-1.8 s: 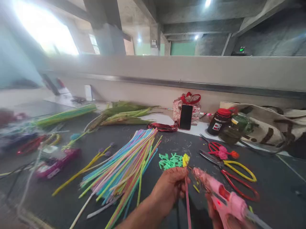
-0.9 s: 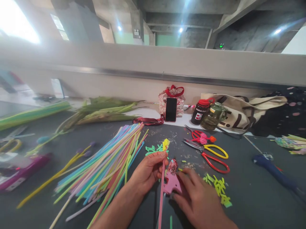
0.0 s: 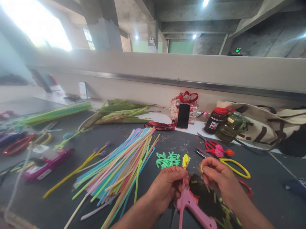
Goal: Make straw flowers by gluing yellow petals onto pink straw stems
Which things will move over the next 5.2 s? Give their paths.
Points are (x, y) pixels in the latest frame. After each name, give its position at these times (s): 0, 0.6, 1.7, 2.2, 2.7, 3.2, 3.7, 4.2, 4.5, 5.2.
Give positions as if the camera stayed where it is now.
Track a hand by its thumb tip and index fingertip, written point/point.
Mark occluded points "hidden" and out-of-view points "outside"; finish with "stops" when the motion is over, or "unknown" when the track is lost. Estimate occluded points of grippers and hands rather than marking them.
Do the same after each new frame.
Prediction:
yellow petal piece: (202, 169) (191, 170) (192, 173) (192, 170) (192, 168) hidden hidden hidden hidden hidden
left hand: (186, 172)/(187, 182) (187, 171)/(188, 182) (188, 173)/(189, 182) (189, 175)/(189, 185) (190, 176)/(190, 188) (189, 175)/(190, 185) (191, 176)/(189, 183) stops
right hand: (201, 167)/(199, 171) (193, 171)/(194, 170) (195, 173)/(195, 175) (194, 172)/(194, 175) (195, 169)/(197, 174) (201, 168)/(199, 167) (193, 171)/(192, 168) (191, 172)/(190, 171) (193, 174)/(190, 174) (234, 157)/(228, 163)

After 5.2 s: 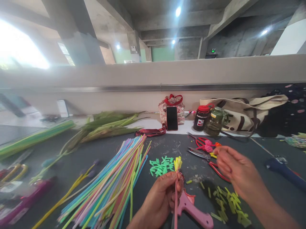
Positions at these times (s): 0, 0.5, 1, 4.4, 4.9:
pink straw stem with yellow flower head: (176, 189) (177, 192) (180, 199) (169, 193) (164, 192)
pink hot glue gun: (188, 206) (188, 206) (188, 206) (181, 192) (187, 201)
left hand: (178, 175)/(179, 185) (181, 178)/(180, 190) (186, 184)/(183, 193) (170, 169)/(172, 173) (165, 166)/(167, 169)
right hand: (216, 151)/(213, 157) (215, 168)/(214, 170) (193, 180)/(191, 186) (191, 200)/(186, 182) unknown

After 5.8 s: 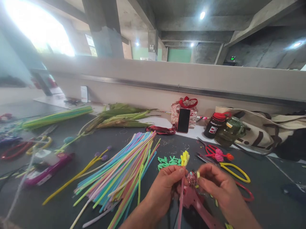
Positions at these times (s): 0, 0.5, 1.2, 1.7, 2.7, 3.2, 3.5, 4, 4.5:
pink straw stem with yellow flower head: (182, 185) (187, 189) (189, 191) (189, 192) (187, 188) (189, 189) (193, 195) stops
left hand: (184, 169)/(186, 177) (189, 174)/(191, 190) (192, 178)/(193, 192) (192, 178)/(195, 186) (194, 180)/(187, 186) (193, 181)/(190, 189) (197, 188)/(194, 197) (196, 187)/(197, 199) (194, 186)/(195, 195)
right hand: (199, 178)/(198, 177) (200, 178)/(201, 177) (199, 174)/(199, 179) (198, 172)/(198, 175) (207, 178)/(214, 193) (215, 174)/(207, 174) (214, 172)/(213, 178) (216, 166)/(213, 166) (213, 166)/(209, 168)

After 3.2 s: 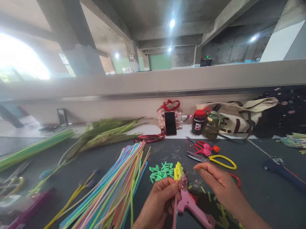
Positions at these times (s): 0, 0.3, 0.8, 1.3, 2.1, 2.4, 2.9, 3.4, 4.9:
pink straw stem with yellow flower head: (176, 194) (180, 199) (182, 198) (181, 199) (172, 194) (168, 195) (166, 199) (169, 197) (179, 202)
left hand: (179, 185)/(178, 193) (182, 192)/(182, 201) (182, 190)/(185, 202) (182, 189)/(184, 199) (177, 181)/(177, 186) (173, 178)/(171, 181) (176, 181)/(171, 182) (177, 181)/(173, 183) (183, 187)/(185, 195)
right hand: (200, 171)/(194, 173) (197, 170)/(198, 176) (199, 163)/(197, 164) (197, 164)/(194, 167) (200, 158)/(191, 167) (195, 166)/(185, 173) (191, 172)/(182, 174) (190, 174)/(191, 177) (207, 174)/(207, 178)

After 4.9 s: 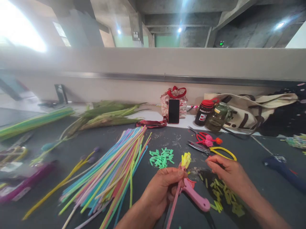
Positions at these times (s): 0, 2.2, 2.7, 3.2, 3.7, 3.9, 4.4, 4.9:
pink straw stem with yellow flower head: (179, 186) (170, 176) (171, 176) (166, 177) (171, 181) (172, 184) (177, 184) (178, 183)
pink hot glue gun: (193, 193) hidden hidden (205, 172) (180, 184) (189, 195) stops
left hand: (185, 173)/(186, 180) (172, 161)/(176, 166) (172, 161)/(176, 166) (167, 156)/(171, 161) (174, 162)/(178, 168) (177, 164)/(180, 171) (180, 168)/(185, 176) (181, 169)/(186, 176)

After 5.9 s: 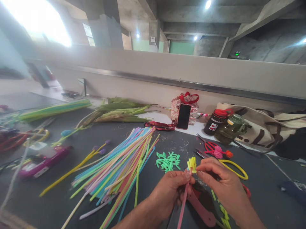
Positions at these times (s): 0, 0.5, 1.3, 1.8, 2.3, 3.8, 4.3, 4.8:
pink straw stem with yellow flower head: (186, 190) (186, 190) (188, 186) (188, 185) (188, 186) (188, 187) (185, 183) (186, 187)
left hand: (190, 173)/(195, 184) (191, 176)/(195, 185) (190, 176)/(194, 183) (194, 187)/(189, 186) (194, 183)/(189, 186) (199, 182)/(191, 187) (190, 175)/(190, 183) (193, 178)/(193, 189)
right hand: (198, 172)/(197, 175) (198, 171)/(196, 173) (214, 168)/(207, 162) (203, 178)/(199, 176) (203, 177)/(199, 179) (205, 179)/(202, 180) (215, 179)/(215, 187) (214, 167)/(206, 166)

